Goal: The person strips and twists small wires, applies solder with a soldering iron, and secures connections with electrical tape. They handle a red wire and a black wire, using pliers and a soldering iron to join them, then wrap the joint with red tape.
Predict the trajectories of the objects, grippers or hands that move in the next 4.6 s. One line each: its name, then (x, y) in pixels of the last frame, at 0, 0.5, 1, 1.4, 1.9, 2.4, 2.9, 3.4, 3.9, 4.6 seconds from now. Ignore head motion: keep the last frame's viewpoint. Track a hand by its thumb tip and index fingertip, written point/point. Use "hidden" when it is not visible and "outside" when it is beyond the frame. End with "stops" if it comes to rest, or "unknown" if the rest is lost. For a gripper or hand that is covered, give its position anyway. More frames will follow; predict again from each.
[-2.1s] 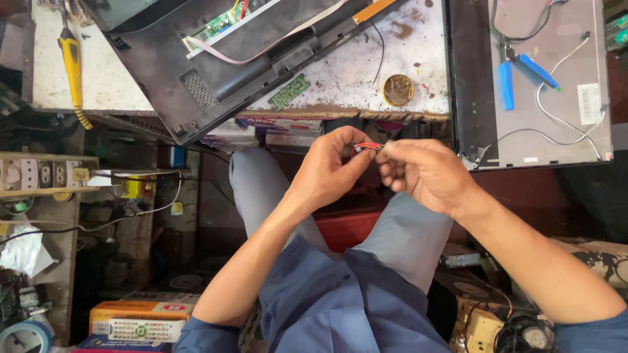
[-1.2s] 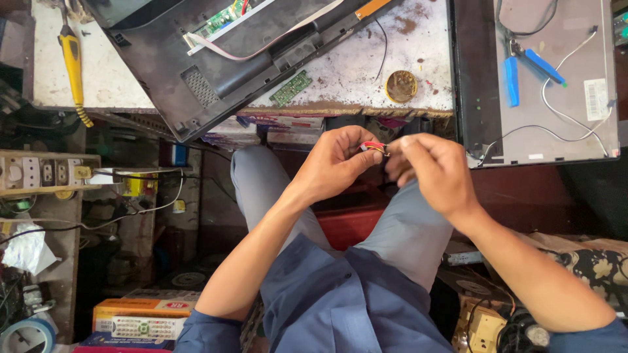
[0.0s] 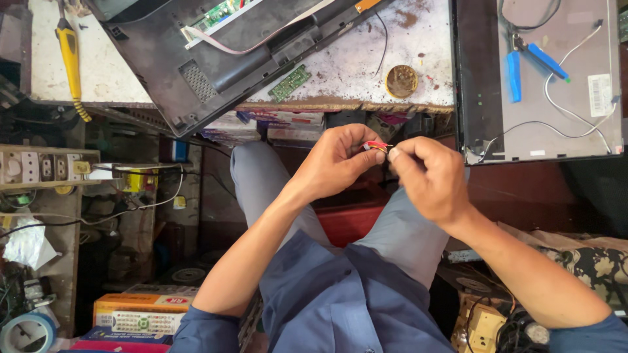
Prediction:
red multi-wire connector lead: (376, 145) (371, 141) (369, 141) (372, 146) (371, 91) (382, 75) (387, 75) (221, 167) (108, 277) (303, 107)
yellow soldering iron: (69, 51) (69, 51) (69, 51) (69, 51) (69, 51) (69, 51) (69, 51) (69, 51) (32, 47) (505, 128)
round yellow flux tin: (400, 81) (400, 81) (400, 81) (400, 81) (405, 77) (396, 99) (398, 101) (396, 81) (394, 61) (394, 61)
left hand: (383, 153)/(382, 151) (377, 150)/(378, 148) (376, 150)/(374, 148) (378, 154)/(377, 153) (378, 99)/(373, 98) (381, 80)/(377, 72) (386, 79)/(382, 73) (233, 166)/(228, 165) (117, 270)/(116, 271) (314, 111)/(308, 114)
right hand: (396, 152)/(394, 155) (391, 157)/(393, 148) (400, 155)/(402, 143) (391, 153)/(387, 157) (389, 90)/(420, 61) (377, 114)/(408, 83) (379, 114)/(405, 90) (338, 70)/(350, 68) (65, 95)/(48, 73) (535, 138)/(501, 122)

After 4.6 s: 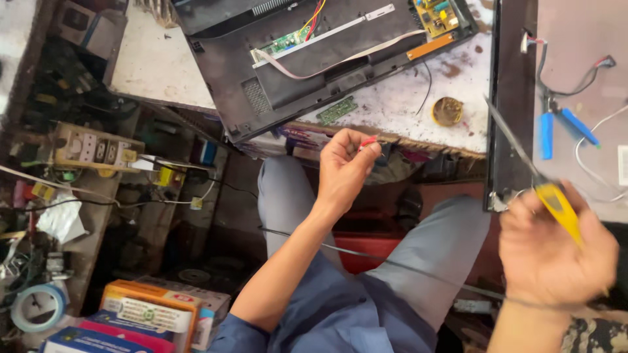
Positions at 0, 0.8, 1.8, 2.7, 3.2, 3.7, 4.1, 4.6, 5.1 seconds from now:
red multi-wire connector lead: (368, 141) (386, 159) (388, 163) (390, 161) (423, 141) stops
yellow soldering iron: (557, 206) hidden (542, 213) (542, 209) (531, 251) (501, 235) stops
left hand: (377, 147)/(371, 148) (394, 162)/(387, 163) (396, 165)/(389, 166) (398, 165)/(393, 164) (432, 146)/(424, 147) (434, 141)/(427, 144) stops
right hand: (587, 223)/(556, 200) outside (538, 190)/(537, 194) (537, 188)/(537, 190) (523, 228)/(532, 223) (485, 218)/(497, 210) stops

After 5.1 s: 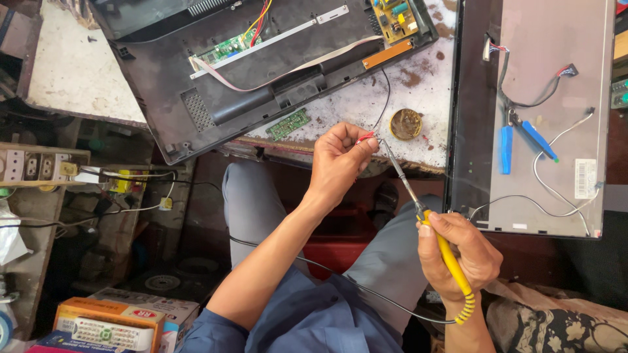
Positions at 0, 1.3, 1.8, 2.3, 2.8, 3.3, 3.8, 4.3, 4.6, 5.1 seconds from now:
red multi-wire connector lead: (366, 137) (355, 138) (156, 201) (86, 269) (165, 190) (310, 175) (326, 172) (317, 158) (309, 149) (305, 143)
yellow soldering iron: (442, 240) (457, 243) (231, 164) (78, 80) (66, 70) stops
short thin black wire: (389, 96) (389, 96) (389, 96) (389, 96) (389, 96) (389, 96) (389, 96) (389, 96) (383, 114) (373, 148)
left hand: (375, 141)/(370, 141) (364, 141)/(358, 142) (168, 203)/(167, 202) (92, 263)/(88, 263) (172, 187)/(171, 188) (317, 176)/(312, 175) (333, 172)/(333, 172) (330, 164)/(322, 160) (325, 154)/(317, 151) (323, 150)/(323, 151)
right hand: (427, 220)/(435, 213) (444, 219)/(454, 212) (208, 173)/(199, 148) (81, 100)/(57, 73) (188, 176)/(173, 164) (333, 181)/(331, 170) (360, 183)/(353, 175) (386, 106)/(395, 99) (379, 68)/(392, 72) (364, 132)/(358, 133)

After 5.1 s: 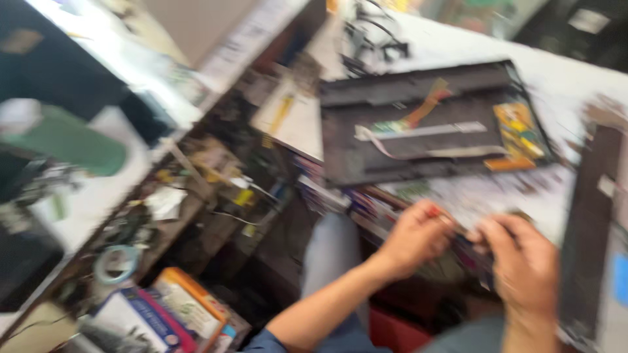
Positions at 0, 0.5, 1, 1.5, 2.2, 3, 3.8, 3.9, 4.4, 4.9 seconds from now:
red multi-wire connector lead: (432, 212) (435, 217) (457, 237) (448, 232) (440, 216) (439, 234) (427, 234) (428, 232) (435, 239) (435, 240)
short thin black wire: (488, 237) (471, 266) (496, 250) hidden hidden (466, 237) (466, 264) (482, 260) (458, 254) (460, 252)
left hand: (445, 223)/(444, 224) (447, 220)/(452, 225) (480, 270)/(485, 242) (468, 244)/(466, 239) (446, 224)/(441, 221) (459, 237)/(459, 234) (447, 239)/(447, 239) (447, 236)/(448, 235) (453, 247)/(453, 246) (452, 248)/(452, 248)
right hand: (489, 224)/(481, 223) (483, 246)/(475, 246) (521, 228)/(515, 234) (479, 247)/(490, 232) (476, 233)/(473, 221) (468, 242)/(467, 244) (481, 263)/(485, 245) (476, 268)/(495, 250) (459, 264)/(480, 260) (456, 267)/(478, 264)

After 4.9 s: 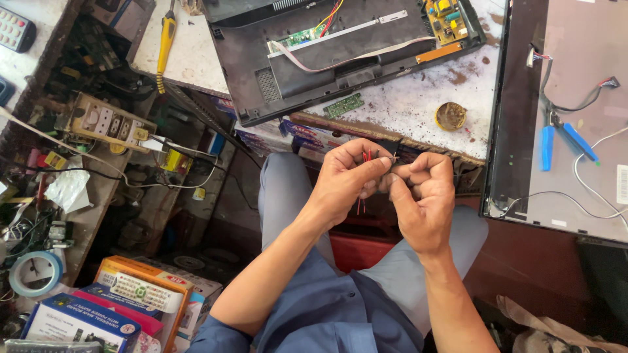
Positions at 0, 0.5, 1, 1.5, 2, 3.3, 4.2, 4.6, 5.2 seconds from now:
red multi-wire connector lead: (367, 157) (365, 156) (368, 164) (381, 179) (373, 171) (375, 173) (374, 175) (381, 187) (379, 180)
short thin black wire: (394, 161) (392, 162) (384, 172) (391, 180) (385, 172) (390, 176) (388, 176) (390, 190) (393, 185)
left hand: (385, 160)/(385, 160) (383, 162)/(384, 163) (383, 174)/(382, 178) (385, 185)/(388, 173) (381, 176)/(380, 171) (380, 181)/(380, 175) (382, 185)/(383, 181) (382, 194)/(386, 181) (386, 190)/(388, 181)
right hand: (393, 177)/(413, 167) (396, 179)/(399, 170) (404, 183)/(394, 167) (400, 175)/(398, 186) (395, 181)/(398, 168) (397, 187)/(403, 177) (397, 192)/(398, 179) (401, 186)/(393, 200) (401, 193)/(401, 187)

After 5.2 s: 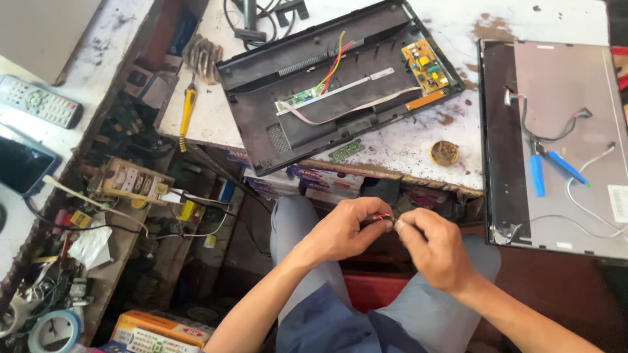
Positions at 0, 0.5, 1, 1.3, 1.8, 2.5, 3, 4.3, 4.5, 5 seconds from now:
red multi-wire connector lead: (380, 217) (380, 207) (358, 212) (241, 224) (187, 227) (431, 152) (435, 147) (328, 174) hidden hidden
yellow soldering iron: (187, 108) (187, 108) (187, 108) (187, 108) (188, 128) (575, 290) (508, 236) (458, 210) (442, 214) (424, 214)
short thin black wire: (392, 221) (395, 214) (370, 213) hidden hidden hidden hidden hidden hidden hidden
left hand: (386, 225)/(388, 217) (387, 217)/(387, 218) (361, 218)/(361, 216) (252, 222)/(255, 222) (188, 230)/(193, 225) (434, 160)/(431, 154) (439, 154)/(435, 150) (338, 174)/(334, 168) (332, 170)/(318, 153) (338, 164)/(329, 154)
right hand: (401, 227)/(401, 222) (406, 221)/(407, 209) (386, 207)/(381, 221) (255, 169)/(244, 157) (184, 154)/(193, 136) (571, 276)/(571, 279) (494, 221)/(501, 220) (468, 202)/(459, 193) (431, 200)/(434, 198) (412, 201)/(415, 197)

